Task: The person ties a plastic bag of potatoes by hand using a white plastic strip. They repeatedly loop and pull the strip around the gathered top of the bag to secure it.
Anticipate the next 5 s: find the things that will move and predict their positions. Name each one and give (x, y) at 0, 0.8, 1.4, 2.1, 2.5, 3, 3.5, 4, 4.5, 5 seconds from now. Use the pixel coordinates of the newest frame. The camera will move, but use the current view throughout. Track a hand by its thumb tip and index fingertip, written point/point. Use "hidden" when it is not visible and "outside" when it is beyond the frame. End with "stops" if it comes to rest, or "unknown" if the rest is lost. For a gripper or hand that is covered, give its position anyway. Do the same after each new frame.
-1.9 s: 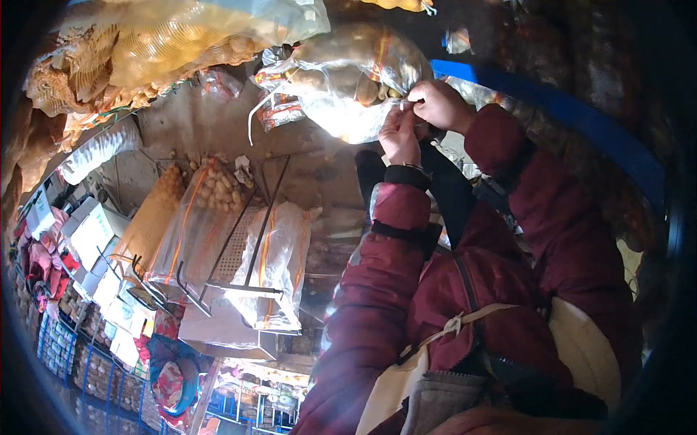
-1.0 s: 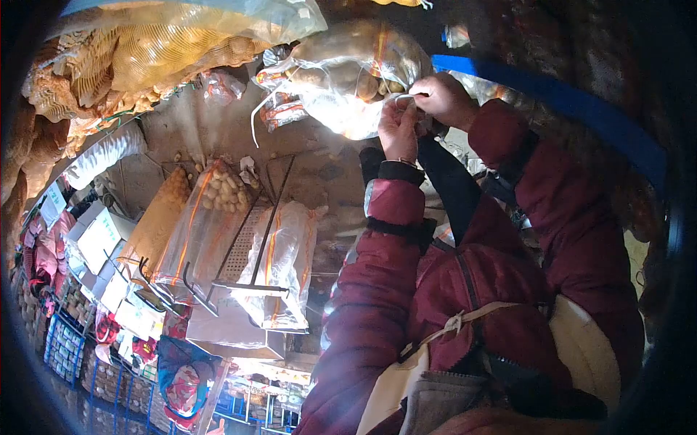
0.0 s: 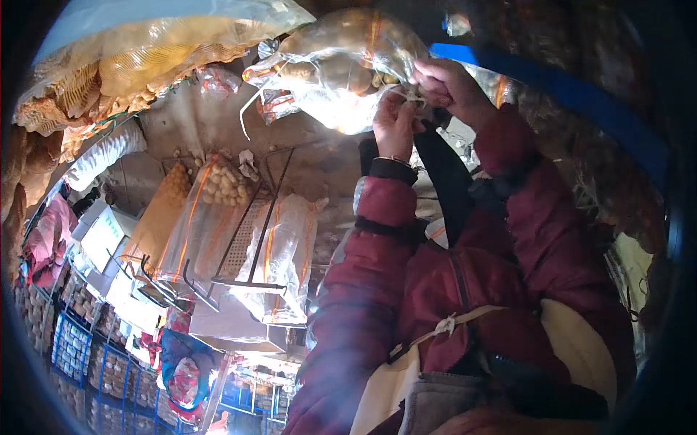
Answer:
white plastic strip: (407, 95) (397, 95) (413, 101) (405, 92) (405, 90) (404, 93) (401, 90) (400, 93) (407, 92) (434, 103)
left hand: (411, 102)/(407, 92) (393, 107)/(385, 96) (407, 105)/(412, 99) (398, 101)/(403, 93) (405, 109)/(406, 88) (406, 108)/(401, 106) (412, 103)/(409, 100) (391, 103)/(393, 103) (414, 94)/(405, 98) (419, 107)/(412, 101)
right hand: (422, 62)/(419, 80) (434, 91)/(422, 85) (423, 97)/(419, 98) (416, 80)/(418, 81) (409, 88)/(409, 88) (425, 85)/(414, 83) (410, 90)/(398, 79) (420, 93)/(412, 84) (416, 92)/(414, 82) (463, 111)/(463, 103)

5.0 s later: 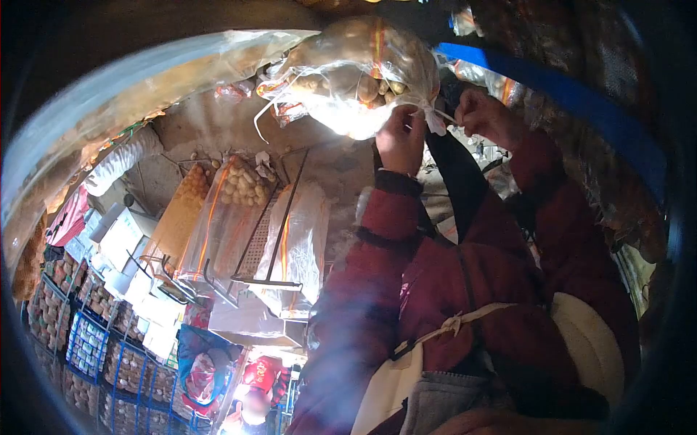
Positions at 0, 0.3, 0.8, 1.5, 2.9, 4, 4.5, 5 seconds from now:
clear plastic bag of potatoes: (357, 76) (357, 77) (362, 79) (368, 76) (354, 101) (374, 117) (414, 137) (410, 156)
white plastic strip: (438, 112) (445, 105) (436, 104) (435, 113) (234, 105) (316, 173) (316, 184) (373, 222)
left hand: (423, 117)/(417, 110) (450, 123)/(446, 119) (436, 106)/(441, 125) (417, 112)/(425, 134) (216, 135)/(222, 165) (300, 197)/(300, 223) (302, 215)/(313, 222) (374, 251)/(375, 261)
right hand: (466, 120)/(466, 111) (466, 120)/(466, 112) (441, 109)/(438, 109) (438, 87)/(429, 101) (376, 136)/(380, 136) (435, 107)/(436, 87) (464, 137)/(463, 125) (450, 76)/(455, 62)

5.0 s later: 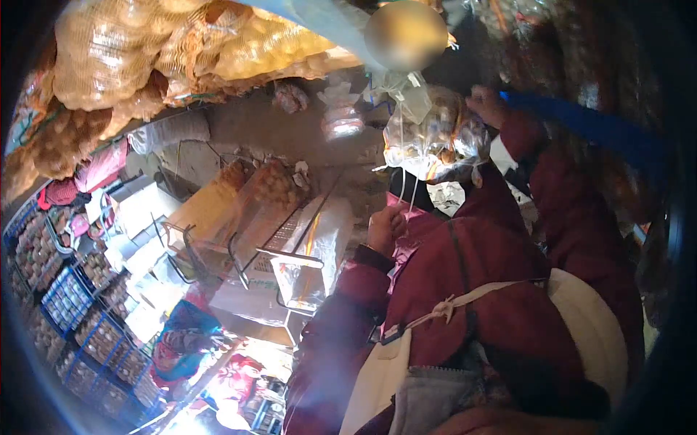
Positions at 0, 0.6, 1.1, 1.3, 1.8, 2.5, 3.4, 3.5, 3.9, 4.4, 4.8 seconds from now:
clear plastic bag of potatoes: (436, 133) (423, 147) (362, 136) (362, 136) (362, 136) (313, 111) (329, 109) (332, 109) (336, 111) (365, 101) (344, 101)
white plastic strip: (404, 187) (376, 197) (341, 151) (331, 125) (329, 152) (280, 131) (311, 90) (313, 91) (340, 97) (358, 122) (342, 100)
left hand: (401, 211)/(401, 221) (365, 215)/(366, 232) (339, 169)/(343, 192) (322, 150)/(337, 169) (329, 178)/(333, 197) (291, 127)/(300, 133) (344, 103)/(333, 93) (345, 103)/(340, 97) (328, 103)/(334, 105) (349, 98)/(353, 100) (341, 96)/(343, 97)
right hand: (467, 99)/(472, 91) (433, 94)/(437, 78) (405, 151)/(397, 140) (384, 164)/(376, 152) (356, 141)/(343, 127) (328, 91)/(331, 96) (314, 95)/(322, 95) (318, 95)/(325, 94) (337, 81)/(339, 89) (354, 141)/(355, 143) (365, 168)/(366, 170)

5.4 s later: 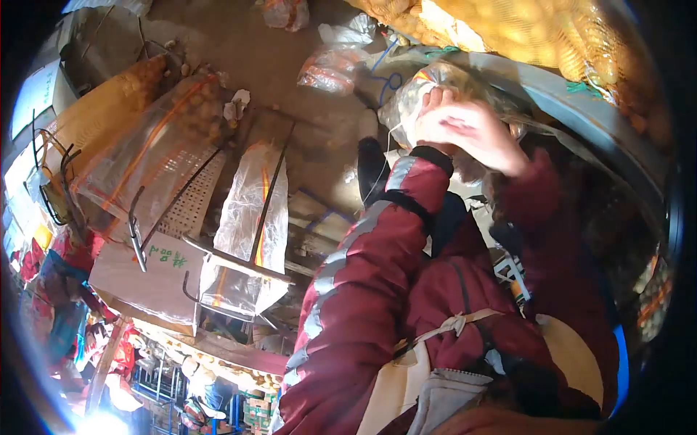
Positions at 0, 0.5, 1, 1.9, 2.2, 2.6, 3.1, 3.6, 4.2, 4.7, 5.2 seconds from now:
clear plastic bag of potatoes: (446, 109) (425, 107) (440, 126) (466, 139) (479, 139) (479, 139) (486, 137) (473, 133) (467, 121) (467, 121) (456, 119)
white plastic strip: (387, 163) (412, 119) (434, 79) (473, 116) (483, 129) (520, 141) (521, 143) (467, 120) (432, 104) (436, 95) (432, 93)
left hand: (458, 114)/(455, 98) (454, 129)/(449, 114) (411, 91)/(417, 92) (415, 89)/(417, 85) (451, 127)/(449, 120) (491, 162)/(491, 157) (493, 158)/(494, 155) (482, 171)/(487, 164) (430, 111)/(425, 106) (414, 102)/(410, 98) (413, 101)/(407, 92)
right hand: (434, 136)/(428, 129) (396, 110)/(398, 110) (439, 30)/(441, 42) (510, 115)/(505, 123) (516, 138)/(509, 138) (522, 162)/(513, 159) (512, 165)/(505, 166) (465, 127)/(468, 127) (446, 144)/(447, 145) (459, 84)/(459, 85) (451, 80)/(449, 77)

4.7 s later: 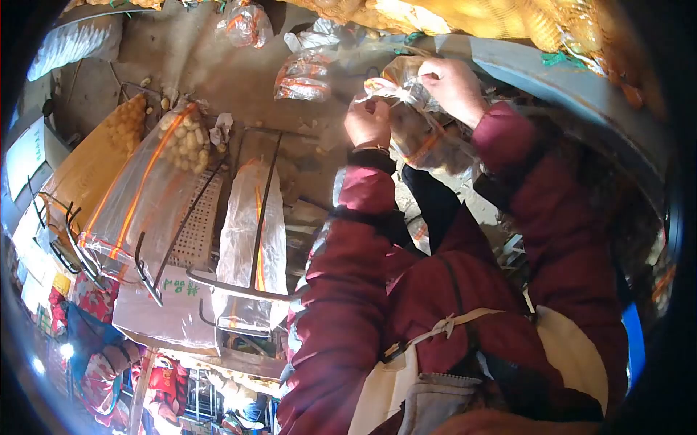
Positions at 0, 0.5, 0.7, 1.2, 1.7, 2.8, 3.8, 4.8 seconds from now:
clear plastic bag of potatoes: (430, 122) (423, 119) (422, 119) (417, 113) (417, 115) (437, 106) (449, 117) (442, 126)
white plastic strip: (403, 92) (398, 91) (396, 89) (389, 83) (414, 93) (427, 119) (442, 105) (425, 100)
left hand: (382, 104)/(378, 100) (381, 103)/(374, 94) (379, 102)/(366, 90) (375, 94)/(358, 77) (383, 106)/(380, 86) (397, 89)/(393, 81) (411, 92)/(403, 82) (408, 78)/(401, 67)
right hand: (425, 77)/(426, 77) (415, 74)/(413, 71) (411, 74)/(411, 73) (396, 69)/(394, 66) (424, 83)/(424, 81) (452, 162)/(453, 165) (462, 121)/(459, 129) (438, 107)/(441, 106)

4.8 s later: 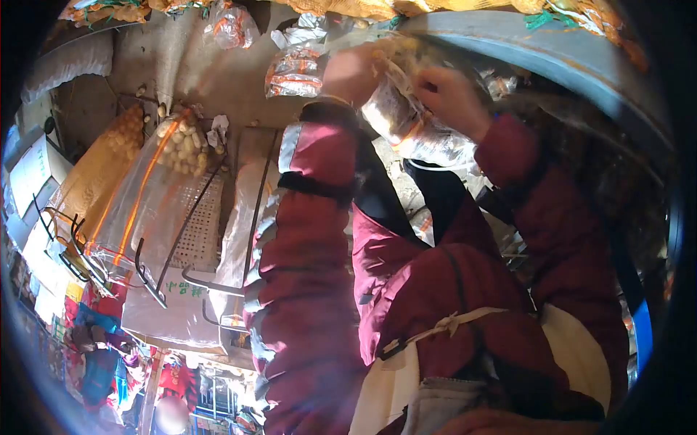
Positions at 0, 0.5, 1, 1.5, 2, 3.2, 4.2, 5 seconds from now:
clear plastic bag of potatoes: (419, 111) (409, 115) (414, 117) (415, 114) (412, 115) (408, 118) stops
white plastic strip: (405, 85) (413, 177) (426, 108) (475, 154) (466, 175) (470, 166) (466, 198) (466, 179)
left hand: (384, 64)/(377, 53) (392, 62)/(378, 58) (394, 61)/(378, 58) (393, 61)/(381, 54) (390, 65)/(377, 64) (386, 64)/(377, 59) (378, 72)/(369, 70) (377, 71)/(371, 72)
right hand: (419, 91)/(423, 90) (396, 87)/(400, 88) (402, 78)/(401, 82) (403, 67)/(408, 75) (402, 76)/(405, 76) (393, 79)/(397, 86) (391, 83)/(400, 82) (395, 87)/(401, 85)

